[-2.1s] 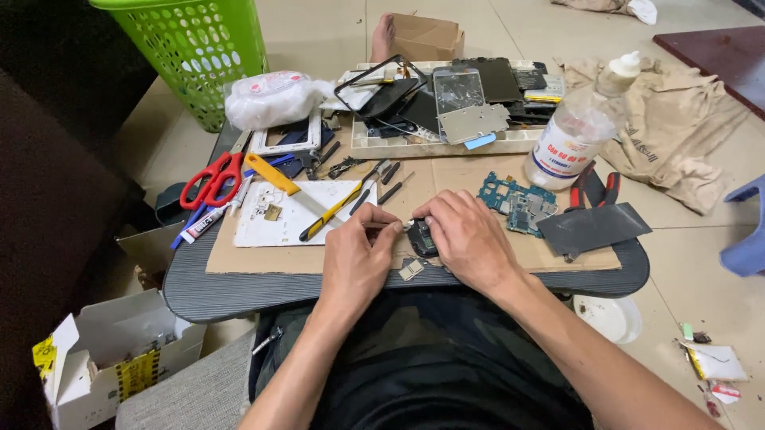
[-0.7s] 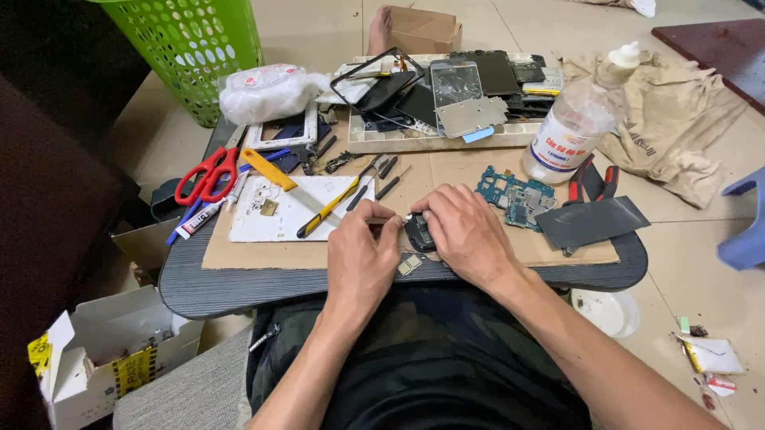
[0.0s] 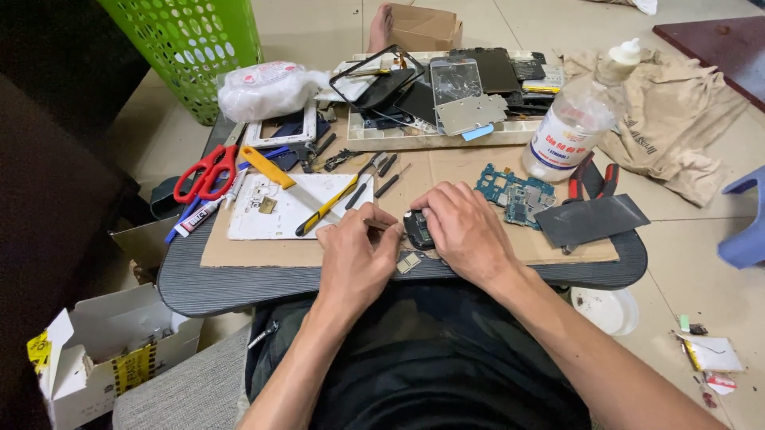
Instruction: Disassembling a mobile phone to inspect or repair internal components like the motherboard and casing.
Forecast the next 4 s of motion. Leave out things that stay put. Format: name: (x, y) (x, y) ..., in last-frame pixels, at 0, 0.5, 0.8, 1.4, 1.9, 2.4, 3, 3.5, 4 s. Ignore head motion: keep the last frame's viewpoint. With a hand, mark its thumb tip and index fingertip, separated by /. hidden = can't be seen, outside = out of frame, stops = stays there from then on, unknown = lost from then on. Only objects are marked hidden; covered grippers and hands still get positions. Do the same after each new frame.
black opened mobile phone: (420, 231) (417, 230) (419, 229) (425, 227) (425, 226) (426, 228) (426, 229) (426, 224) (430, 219)
yellow-handled knife: (289, 183) (289, 183) (289, 183) (289, 183) (258, 159) (271, 175) (294, 158) (356, 265) (364, 272)
metal tweezers: (380, 223) (373, 222) (369, 222) (355, 201) (340, 212) stops
left hand: (396, 228)/(396, 225) (393, 226)/(391, 224) (390, 220)/(386, 213) (356, 201)/(321, 188) (301, 199)/(318, 186) (287, 197)/(295, 192) (286, 172)/(290, 156) (386, 217)/(385, 218) (385, 210)/(390, 218)
right hand: (423, 210)/(420, 210) (423, 209)/(419, 210) (424, 208)/(418, 208) (404, 231)/(410, 211) stops

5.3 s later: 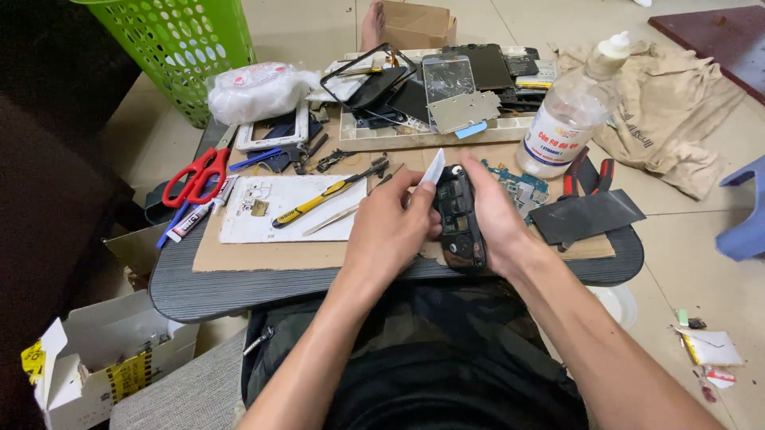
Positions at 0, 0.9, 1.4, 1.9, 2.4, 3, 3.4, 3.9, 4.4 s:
black opened mobile phone: (459, 219) (475, 240) stops
yellow-handled knife: (412, 195) (447, 208) (441, 205) stops
left hand: (427, 192)/(435, 189) (480, 198)/(450, 184) (475, 199)/(441, 178) (487, 195)/(457, 177) (487, 193)/(446, 177) (483, 189)/(449, 177) (472, 188)/(441, 179) (478, 189)/(437, 180) (481, 186)/(446, 176)
right hand: (469, 151)/(430, 194) (455, 176)/(437, 171) (455, 191)/(444, 181) (463, 180)/(447, 185) (454, 186)/(438, 192) (453, 181)/(443, 192) (453, 173)/(436, 184) (453, 183)/(437, 177) (457, 182)/(442, 182)

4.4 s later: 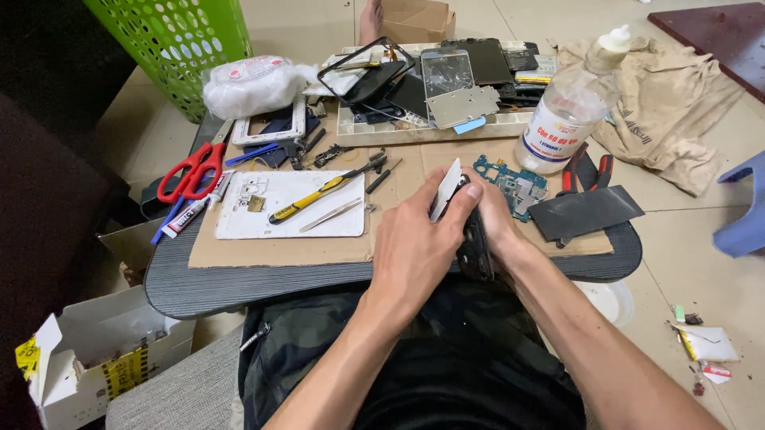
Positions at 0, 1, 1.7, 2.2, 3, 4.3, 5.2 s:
black opened mobile phone: (473, 234) (474, 237) (470, 227) (471, 209) (429, 203) (425, 218) (426, 217)
yellow-handled knife: (439, 205) (440, 213) (425, 200) (378, 236) (373, 257) (305, 211) (308, 214)
left hand: (482, 183)/(446, 173) (474, 187)/(443, 184) (468, 184)/(424, 178) (429, 192)/(420, 191) (419, 193)/(397, 204) (398, 208)/(386, 213) (398, 210)/(387, 215)
right hand: (456, 179)/(441, 179) (454, 170)/(427, 179) (451, 165)/(429, 177) (433, 136)/(414, 177) (422, 233)/(425, 177) (423, 203)/(416, 188) (423, 203)/(419, 191)

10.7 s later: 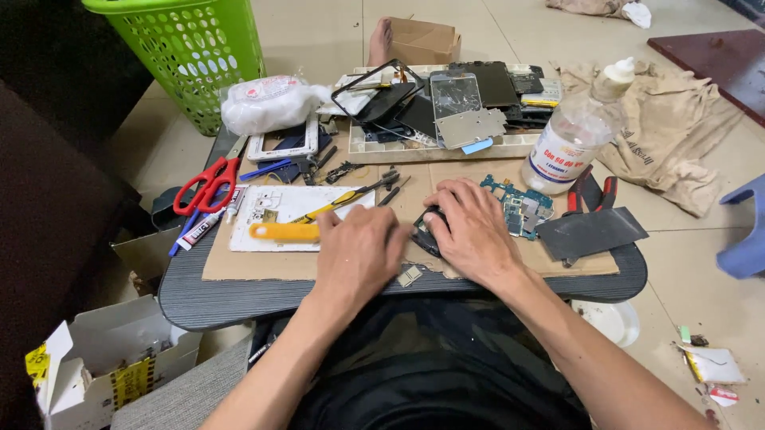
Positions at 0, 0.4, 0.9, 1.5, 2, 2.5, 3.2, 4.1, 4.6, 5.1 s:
yellow-handled knife: (316, 234) (303, 253) (312, 258) (307, 290) (302, 275) (312, 260) (316, 220) (315, 217) (319, 217) (313, 229)
yellow and black utility cutter: (335, 204) (335, 204) (335, 204) (332, 229) (339, 209) stops
white flat panel: (300, 217) (300, 217) (300, 217) (303, 234) (293, 222) stops
left hand: (406, 223)/(394, 235) (389, 211)/(376, 220) (398, 220)/(388, 225) (399, 222)/(389, 227) (384, 221)/(376, 224) (401, 221)/(403, 222) (402, 221)/(395, 225) (404, 229)/(395, 231) (405, 230)/(397, 231) (393, 220)/(392, 217)
right hand: (430, 215)/(428, 207) (421, 227)/(423, 203) (422, 219)/(427, 214) (431, 208)/(434, 206) (413, 233)/(424, 212) (407, 238)/(422, 212) (410, 248)/(421, 214) (412, 252)/(416, 217) (412, 257)/(413, 219) (414, 253)/(429, 218)

